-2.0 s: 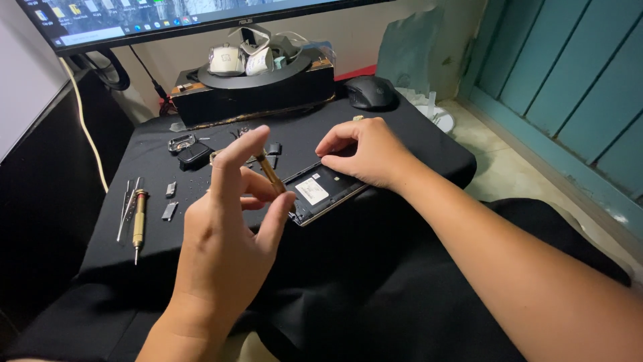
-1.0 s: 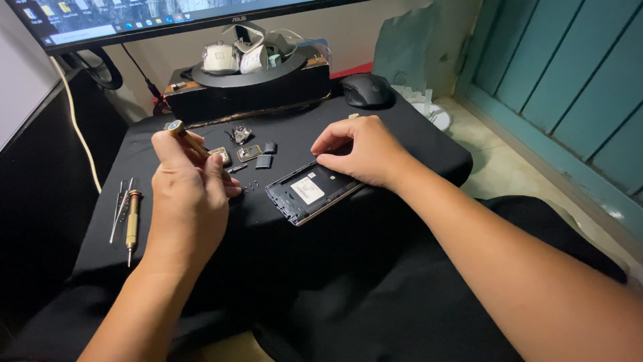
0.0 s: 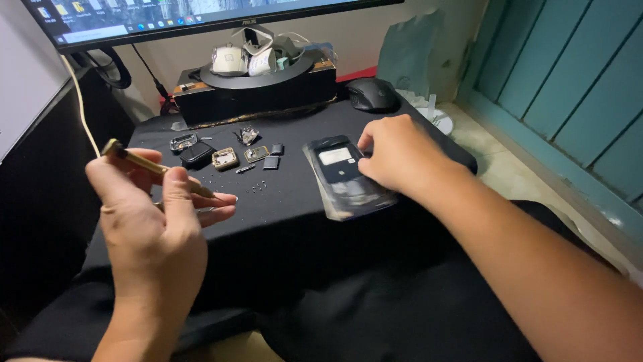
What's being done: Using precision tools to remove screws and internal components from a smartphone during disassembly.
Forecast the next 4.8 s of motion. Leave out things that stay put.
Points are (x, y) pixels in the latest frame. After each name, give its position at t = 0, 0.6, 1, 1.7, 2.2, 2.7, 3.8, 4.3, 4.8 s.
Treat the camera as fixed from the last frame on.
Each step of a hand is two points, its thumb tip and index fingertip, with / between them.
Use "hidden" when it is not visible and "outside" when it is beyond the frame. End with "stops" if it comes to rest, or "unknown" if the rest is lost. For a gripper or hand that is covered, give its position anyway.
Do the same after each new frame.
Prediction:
gold precision screwdriver: (169, 177) (239, 165) (233, 166) (231, 173) (258, 171) (253, 173) (229, 152) (239, 147) (238, 164)
opened black smartphone: (348, 177) (322, 190) (317, 196) (317, 195) (318, 195) (317, 194) (319, 189) (322, 188) (325, 188)
left hand: (173, 170)/(155, 166) (242, 166)/(205, 125) (235, 166)/(202, 126) (236, 174)/(202, 130) (263, 174)/(250, 119) (259, 176)/(241, 120) (240, 162)/(224, 145) (251, 150)/(236, 140) (243, 167)/(202, 120)
right hand: (369, 162)/(360, 152) (339, 156)/(335, 147) (336, 156)/(332, 151) (338, 156)/(330, 153) (338, 156)/(330, 152) (338, 156)/(330, 152) (342, 152)/(333, 145) stops

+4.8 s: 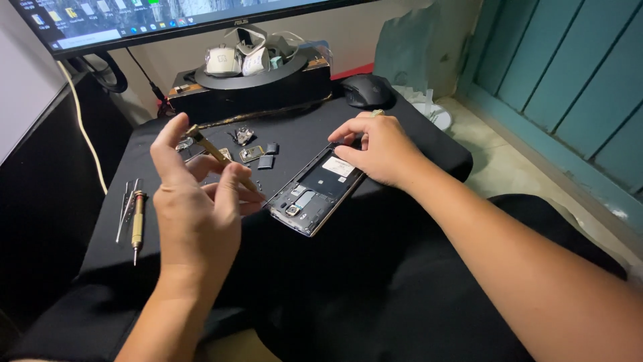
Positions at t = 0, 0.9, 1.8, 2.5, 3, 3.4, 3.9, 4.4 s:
gold precision screwdriver: (228, 166) (231, 172) (251, 169) (237, 169) (220, 158) (204, 149) (233, 173) (260, 167)
left hand: (233, 168)/(190, 123) (239, 174)/(208, 131) (250, 176)/(236, 117) (246, 179)/(205, 119) (230, 161)/(215, 151) (220, 150)/(201, 141) (242, 178)/(200, 127) (268, 173)/(237, 122)

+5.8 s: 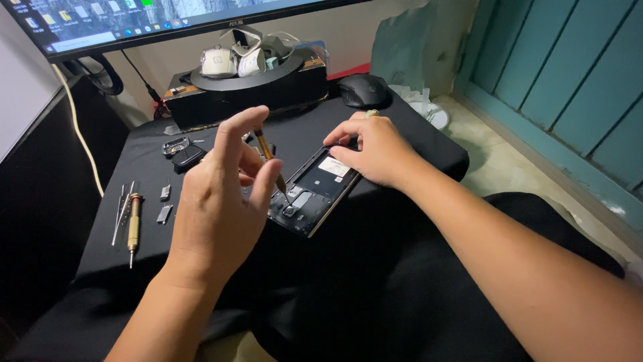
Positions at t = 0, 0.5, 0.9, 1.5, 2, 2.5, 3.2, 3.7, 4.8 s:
gold precision screwdriver: (272, 165) (270, 167) (270, 167) (209, 152) (203, 157) (251, 155) (261, 155) (282, 148) (278, 150)
left hand: (274, 168)/(263, 116) (272, 177)/(258, 116) (274, 183)/(253, 109) (226, 160)/(205, 133) (215, 159)/(199, 152) (257, 156)/(218, 107) (269, 158)/(240, 109) (291, 158)/(285, 102) (276, 165)/(271, 94)

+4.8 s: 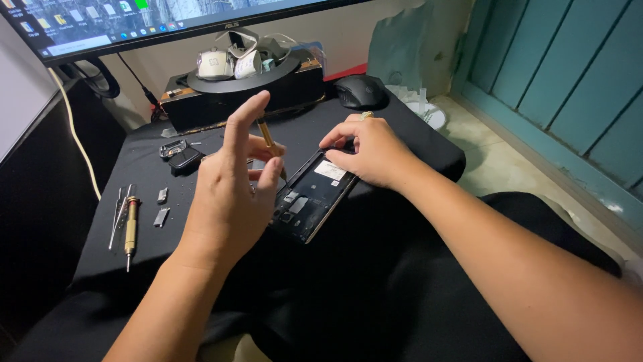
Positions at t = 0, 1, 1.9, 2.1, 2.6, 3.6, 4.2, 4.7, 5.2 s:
gold precision screwdriver: (274, 153) (195, 168) (270, 163) (273, 162) (282, 161) (299, 154) (295, 156) (294, 156) (251, 158)
left hand: (272, 167)/(266, 96) (204, 165)/(189, 159) (274, 165)/(244, 116) (279, 162)/(251, 118) (285, 161)/(261, 111) (299, 160)/(303, 106) (294, 169)/(291, 102) (296, 169)/(289, 103) (264, 163)/(218, 99)

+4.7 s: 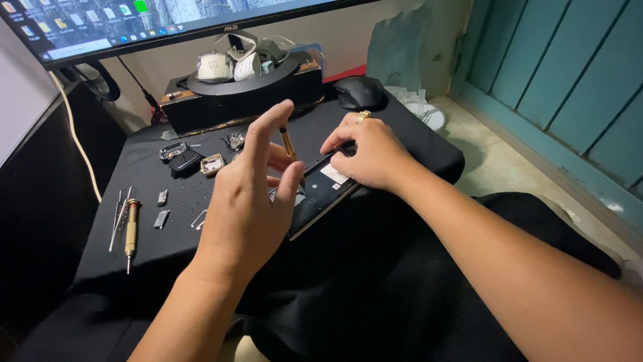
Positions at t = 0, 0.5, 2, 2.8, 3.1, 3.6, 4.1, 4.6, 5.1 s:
gold precision screwdriver: (293, 158) (251, 160) (235, 193) (267, 193) (272, 192) (276, 194) (271, 195) (251, 190) (192, 175)
left hand: (295, 171)/(288, 106) (263, 165)/(217, 102) (240, 191)/(198, 148) (263, 201)/(257, 140) (278, 198)/(269, 142) (279, 204)/(268, 136) (271, 207)/(262, 137) (267, 207)/(222, 135) (207, 174)/(185, 167)

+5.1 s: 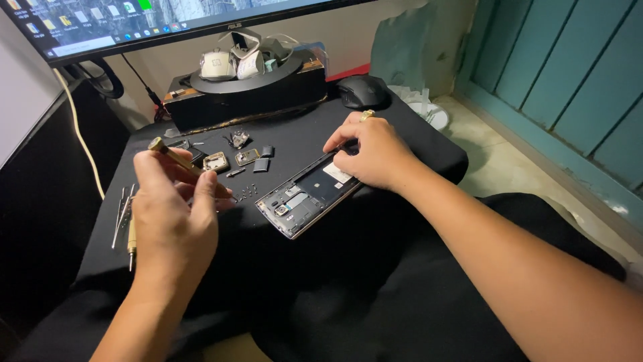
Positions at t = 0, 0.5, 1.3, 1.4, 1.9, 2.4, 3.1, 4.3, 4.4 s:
gold precision screwdriver: (194, 173) (183, 161) (289, 170) (291, 171) (307, 167) (318, 164) (313, 166) (200, 165) (185, 171)
left hand: (209, 172)/(187, 165) (193, 156)/(175, 152) (295, 174)/(266, 121) (299, 175)/(271, 120) (312, 176)/(305, 117) (320, 172)/(325, 109) (320, 172)/(315, 115) (223, 166)/(171, 123) (197, 175)/(181, 154)

